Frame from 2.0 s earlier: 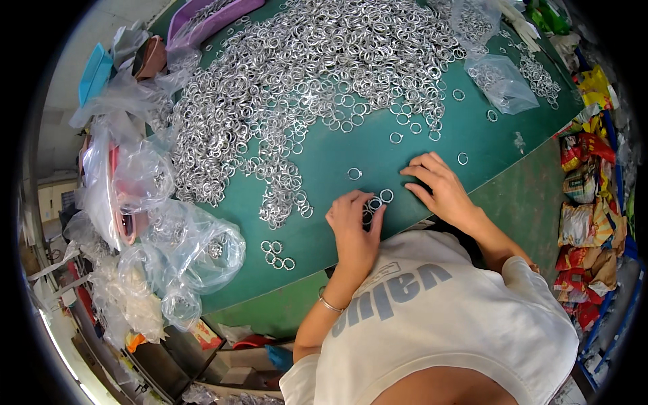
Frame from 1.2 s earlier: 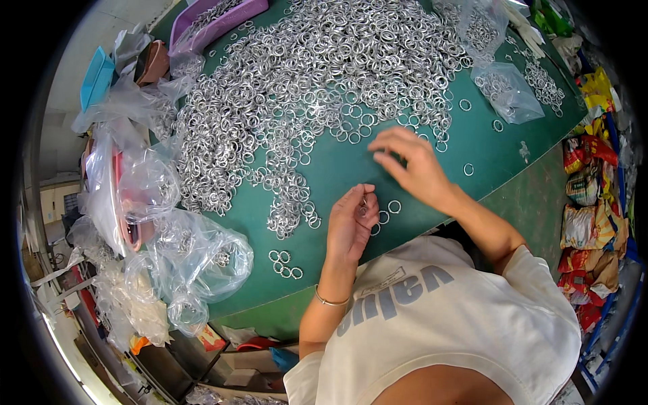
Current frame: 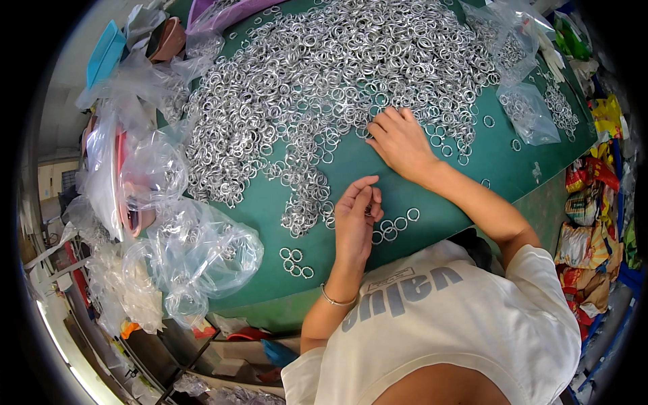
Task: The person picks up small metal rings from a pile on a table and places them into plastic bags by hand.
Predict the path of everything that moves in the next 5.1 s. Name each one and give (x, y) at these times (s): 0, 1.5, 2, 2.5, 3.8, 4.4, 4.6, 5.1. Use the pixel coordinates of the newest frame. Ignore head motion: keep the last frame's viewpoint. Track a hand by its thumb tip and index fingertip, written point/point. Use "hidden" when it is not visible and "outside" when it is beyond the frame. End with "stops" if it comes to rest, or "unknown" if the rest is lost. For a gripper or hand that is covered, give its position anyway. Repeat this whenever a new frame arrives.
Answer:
small handful of silver rings: (369, 209) (359, 213) (362, 210) (362, 213) (362, 216) (351, 215) (350, 217) hidden
single silver ring: hidden (370, 153) (368, 176) hidden hidden hidden hidden hidden
small knot of silver rings: hidden (348, 151) (348, 151) (348, 151) (346, 150) (456, 103) (487, 93) (542, 78)
left hand: (369, 187)/(376, 177) (356, 200)/(361, 185) (354, 189)/(367, 180) (358, 198)/(367, 184) (356, 203)/(364, 188) (348, 204)/(348, 184) (348, 204)/(350, 186) (347, 196)/(353, 183)
right hand: (373, 140)/(375, 132) (399, 100)/(394, 84) (373, 177)/(376, 172) (361, 159)/(371, 155) (354, 150)/(351, 142) (354, 145)/(353, 141) (353, 140)/(353, 136) (541, 82)/(540, 82)

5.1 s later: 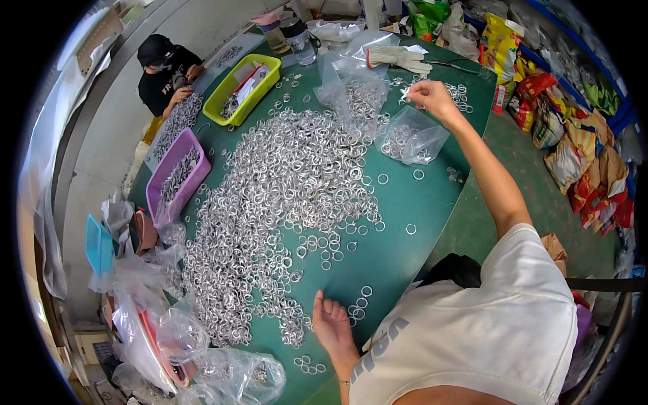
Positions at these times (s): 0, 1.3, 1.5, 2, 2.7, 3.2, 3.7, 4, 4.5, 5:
small handful of silver rings: hidden (349, 304) (346, 309) (340, 310) (338, 317) (338, 323) (342, 317) (343, 309) stops
left hand: (318, 302)/(319, 290) (343, 293)/(337, 278) (340, 297)/(335, 282) (328, 299)/(329, 287) (325, 304)/(326, 293) (323, 307)/(324, 296) (332, 302)/(330, 286) (321, 299)/(336, 281) (311, 307)/(326, 280) (312, 306)/(328, 280)
right hand: (406, 98)/(406, 99) (340, 222)/(324, 194) (331, 248)/(318, 218) (326, 273)/(305, 255) (308, 214)/(304, 206) (350, 253)/(343, 249) (325, 255)/(327, 252) (328, 266)/(333, 263) (332, 246)/(327, 240) (321, 260)/(319, 254)

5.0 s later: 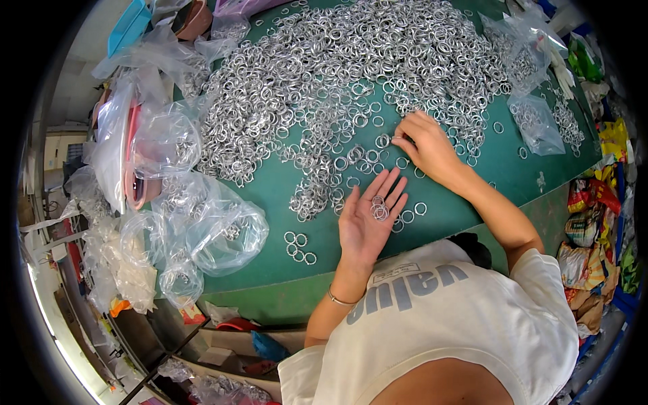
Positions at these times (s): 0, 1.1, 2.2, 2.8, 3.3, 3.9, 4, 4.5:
small handful of silver rings: (379, 209) (367, 223) hidden (373, 240) (374, 244) (376, 243) (376, 243) (368, 241)
left hand: (356, 185)/(388, 170) (366, 201)/(381, 199) (377, 205)/(390, 202) (364, 209)/(384, 213) (376, 219)/(386, 211) (377, 219)/(389, 210) (377, 219)/(389, 209) (365, 217)/(374, 204)
right hand: (397, 146)/(399, 139) (404, 155)/(403, 145) (400, 155)/(398, 148) (359, 195)/(362, 187) (357, 188)/(352, 182) (353, 195)/(352, 191) (351, 193)/(349, 189) (365, 185)/(365, 185)

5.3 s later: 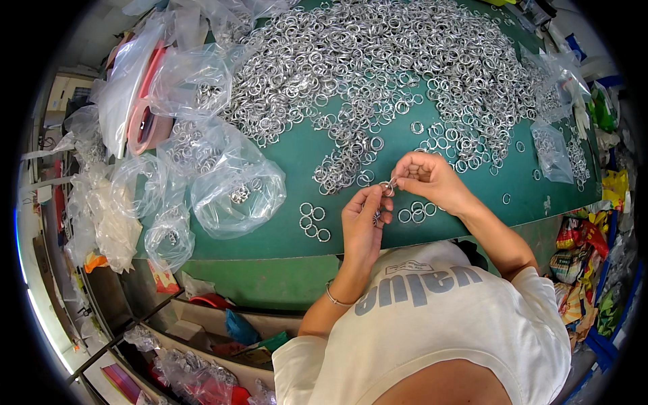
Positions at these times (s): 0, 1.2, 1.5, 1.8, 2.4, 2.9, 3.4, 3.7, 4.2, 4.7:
small handful of silver rings: (377, 215) (364, 211) (368, 211) (372, 212) (373, 217) (372, 211) (365, 215) (368, 214) (366, 215) hidden
interlocked silver rings: (390, 186) (394, 192) (398, 197) (400, 201) (394, 190) (393, 192) (393, 194) (395, 196) (398, 199) (398, 212)
left hand: (376, 188)/(386, 188) (381, 193)/(386, 188) (387, 194)/(392, 195) (391, 197)/(395, 204) (400, 202)/(384, 189) (389, 197)/(393, 201) (385, 197)/(389, 198) (390, 199)/(386, 202) (392, 201)/(391, 198) (391, 212)/(392, 208)
right hand: (398, 182)/(396, 179) (400, 190)/(393, 185) (402, 195)/(399, 192) (406, 198)/(403, 196) (401, 190)/(399, 192) (399, 190)/(396, 186) (402, 192)/(397, 190) (401, 193)/(396, 193) (405, 196)/(405, 196) (408, 207)/(408, 206)

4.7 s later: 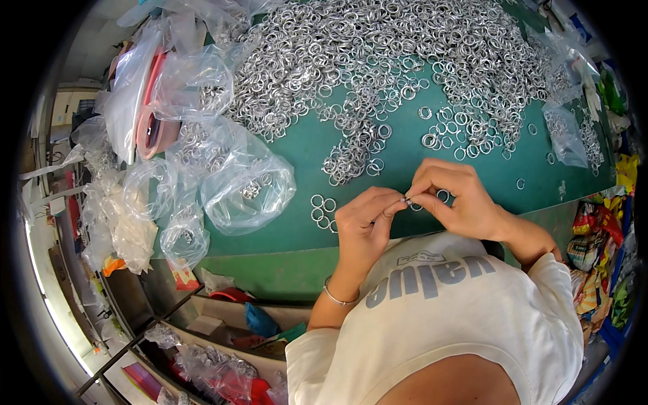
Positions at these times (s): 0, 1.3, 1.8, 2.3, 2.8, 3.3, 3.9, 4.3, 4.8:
interlocked silver rings: (408, 200) (411, 204) (409, 204) (414, 185) hidden hidden hidden hidden hidden
interlocked silver rings: (375, 167) (375, 167) (375, 167) (375, 167) (375, 167) (388, 173) (396, 176) (397, 175) (395, 181)
left hand: (401, 201)/(402, 198) (402, 203)/(405, 197) (400, 199)/(403, 202) (378, 181)/(381, 178) (348, 180)/(348, 167) (381, 188)/(370, 171) (388, 185)/(387, 180) (383, 187)/(376, 177) (387, 187)/(391, 187)
right hand: (418, 195)/(418, 194) (419, 206)/(418, 201) (418, 207)/(418, 204) (421, 182)/(424, 183) (404, 163)/(396, 162) (394, 168)/(395, 170) (405, 167)/(404, 176) (404, 180)/(404, 184) (403, 184)/(403, 179)

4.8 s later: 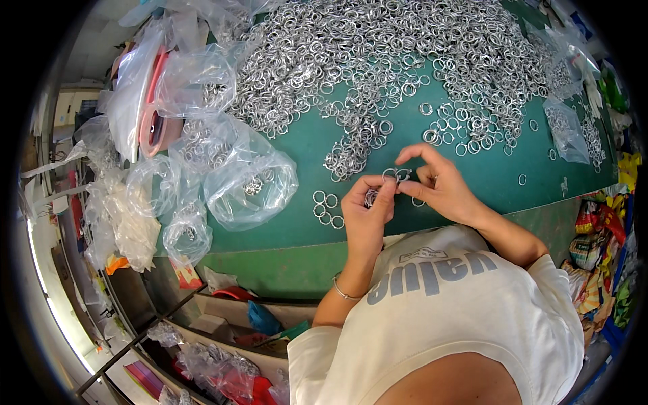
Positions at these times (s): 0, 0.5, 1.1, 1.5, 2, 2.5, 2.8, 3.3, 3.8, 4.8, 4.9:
small handful of silver rings: (371, 198) (367, 201) (369, 200) (371, 200) (373, 199) (387, 211) (379, 223) stops
large tangled clump of silver rings: (348, 154) (348, 154) (348, 154) (348, 154) (348, 154) (348, 154) (345, 158) (425, 97) hidden hidden hidden
small cluster of silver rings: hidden hidden hidden hidden hidden hidden hidden (337, 158) (339, 163) (363, 139) (368, 132)
left hand: (388, 182)/(392, 183) (385, 182)/(387, 173) (397, 190)/(397, 176) (372, 174)/(390, 177) (362, 167)/(388, 159) (376, 177)/(390, 188) (376, 193)/(386, 208) (373, 198)/(386, 199) (379, 203)/(385, 189) stops
right hand: (404, 179)/(404, 174) (405, 179)/(399, 183) (403, 185)/(406, 193) (405, 188)/(407, 190) (439, 139)/(429, 156) (411, 151)/(392, 149) (361, 170)/(345, 154) (430, 88)/(428, 87) (352, 172)/(339, 159) (364, 128)/(358, 120) (367, 126)/(360, 118)

